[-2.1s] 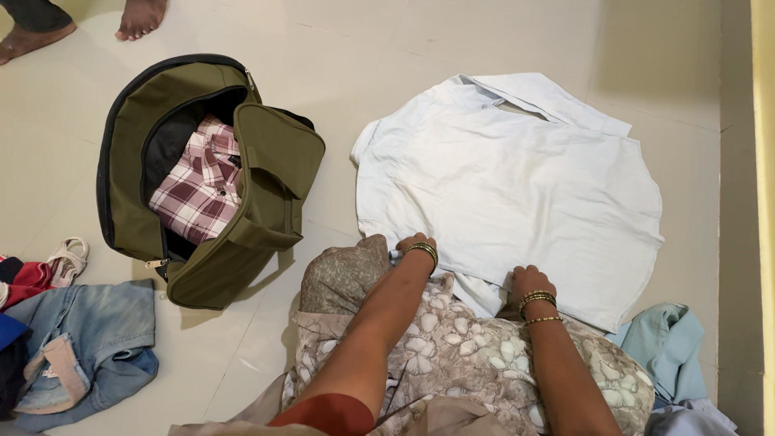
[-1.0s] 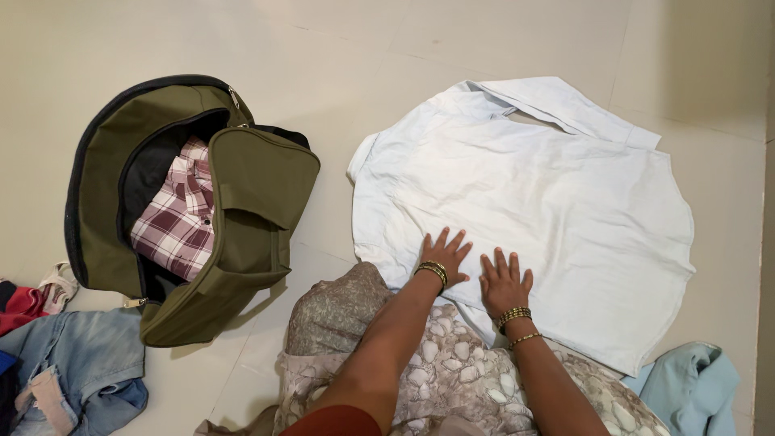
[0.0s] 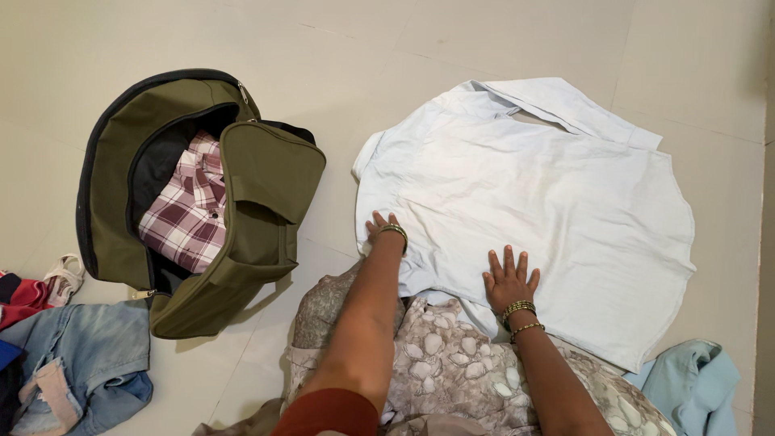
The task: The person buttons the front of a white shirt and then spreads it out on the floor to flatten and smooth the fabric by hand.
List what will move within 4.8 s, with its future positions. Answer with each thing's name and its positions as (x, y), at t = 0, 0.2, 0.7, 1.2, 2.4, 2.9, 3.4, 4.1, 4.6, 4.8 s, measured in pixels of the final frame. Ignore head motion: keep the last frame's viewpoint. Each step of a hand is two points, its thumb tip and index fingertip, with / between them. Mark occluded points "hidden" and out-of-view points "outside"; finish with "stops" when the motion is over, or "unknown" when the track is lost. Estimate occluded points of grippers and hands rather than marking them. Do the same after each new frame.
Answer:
white long-sleeved shirt: (526, 220) (524, 218) (522, 212) (527, 195) (530, 204) (522, 196) (527, 209) (518, 209) stops
left hand: (405, 255)/(390, 212) (390, 250)/(386, 213) (388, 226)/(381, 217) (404, 192)/(405, 186) (422, 219)/(418, 195) (423, 235)/(425, 207) (410, 234)/(406, 207) (487, 251)/(487, 224) (522, 256)/(524, 230) (528, 256)/(519, 228)
right hand: (486, 273)/(492, 252) (486, 273)/(491, 251) (489, 270)/(494, 249) (473, 224)/(470, 223) (433, 219)/(439, 200) (432, 244)/(435, 225) (502, 258)/(517, 245) (493, 250)/(503, 232) (566, 272)/(561, 257) (604, 275)/(605, 265)

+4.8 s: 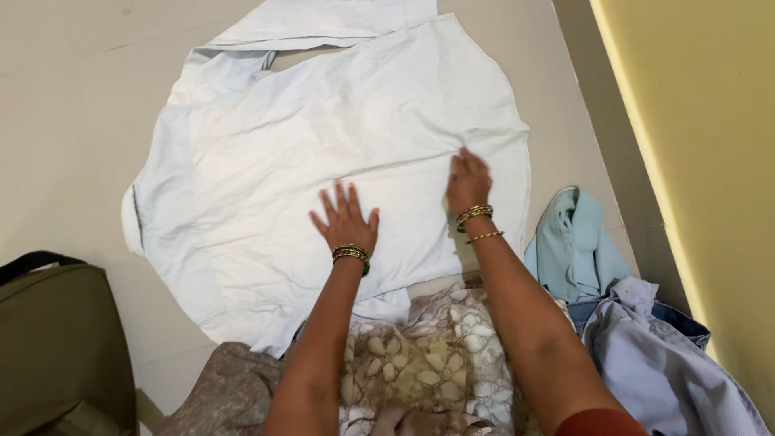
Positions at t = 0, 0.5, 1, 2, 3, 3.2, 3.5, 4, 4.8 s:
white long-sleeved shirt: (333, 167) (327, 158) (332, 162) (324, 162) (330, 178) (342, 170) (337, 171) (345, 192) (339, 160)
left hand: (376, 211)/(351, 186) (406, 195)/(386, 165) (398, 196)/(377, 165) (400, 199)/(383, 169) (408, 265)/(385, 230) (401, 253)/(370, 225) (389, 257)/(359, 228) (283, 318)/(273, 305) (236, 246)/(229, 246)
right hand: (454, 172)/(450, 161) (433, 168)/(439, 142) (518, 167)/(531, 165) (466, 176)/(480, 148) (455, 259)/(447, 230) (489, 231)/(502, 201) (491, 220)/(508, 189) (500, 269)/(495, 259) (517, 176)/(517, 175)

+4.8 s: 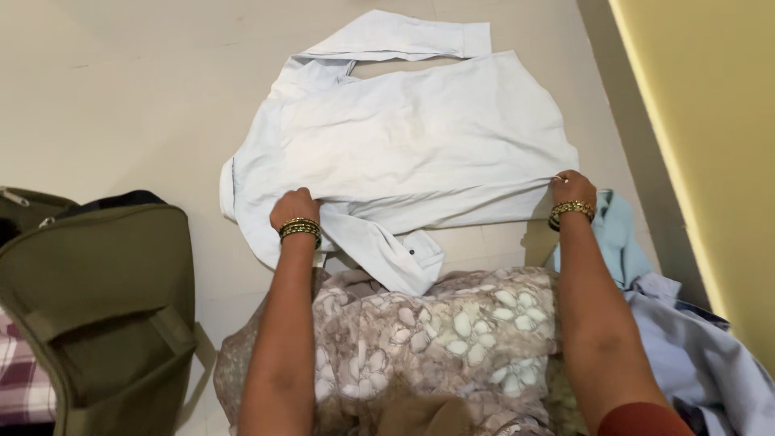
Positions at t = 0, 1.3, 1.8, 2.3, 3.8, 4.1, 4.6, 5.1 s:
white long-sleeved shirt: (406, 145) (403, 130) (410, 129) (408, 131) (410, 141) (404, 152) (396, 151) (395, 145)
left hand: (313, 203)/(305, 204) (421, 192)/(409, 176) (449, 190)/(444, 161) (472, 191)/(462, 160) (341, 246)/(334, 236) (300, 208)/(299, 203) (313, 244)/(287, 213) (289, 225)/(268, 220)
right hand: (556, 181)/(556, 181) (501, 179)/(519, 165) (465, 169)/(478, 145) (477, 168)/(487, 146) (432, 237)/(432, 207) (435, 253)/(432, 218) (436, 249)/(433, 217) (443, 253)/(435, 219)

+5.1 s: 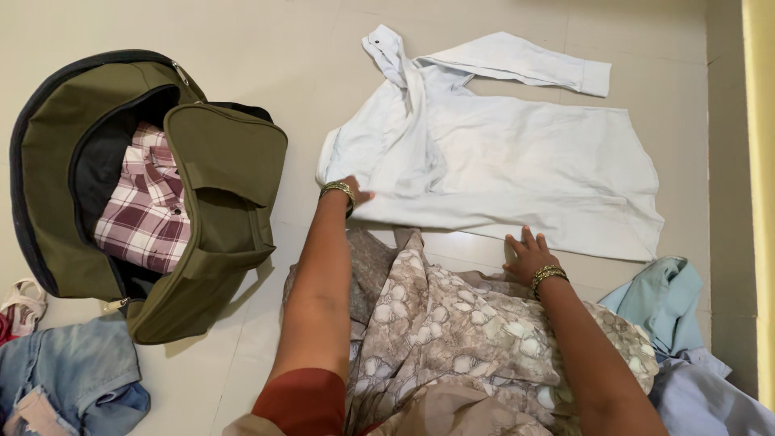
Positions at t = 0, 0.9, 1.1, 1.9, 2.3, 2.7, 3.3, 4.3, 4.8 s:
white long-sleeved shirt: (494, 157) (488, 148) (491, 149) (483, 149) (500, 144) (489, 142) (501, 144) (490, 154) (501, 153)
left hand: (373, 193)/(355, 183) (386, 129)/(380, 127) (388, 130)/(383, 128) (395, 125)/(384, 114) (381, 180)/(365, 175) (344, 165)/(337, 156) (393, 194)/(385, 168) (416, 171)/(413, 175) (453, 166)/(452, 163)
right hand: (504, 268)/(506, 235) (480, 177)/(477, 174) (450, 178)/(452, 174) (444, 173)/(448, 155) (433, 205)/(430, 195) (435, 205)/(437, 203) (401, 198)/(407, 178) (603, 212)/(602, 207) (623, 205)/(628, 208)

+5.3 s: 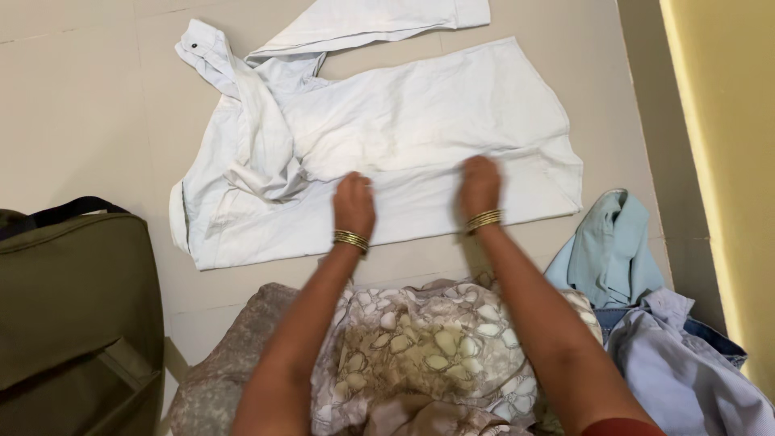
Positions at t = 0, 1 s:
left hand: (366, 190)/(365, 181) (425, 200)/(413, 172)
right hand: (475, 170)/(468, 164) (438, 191)/(435, 169)

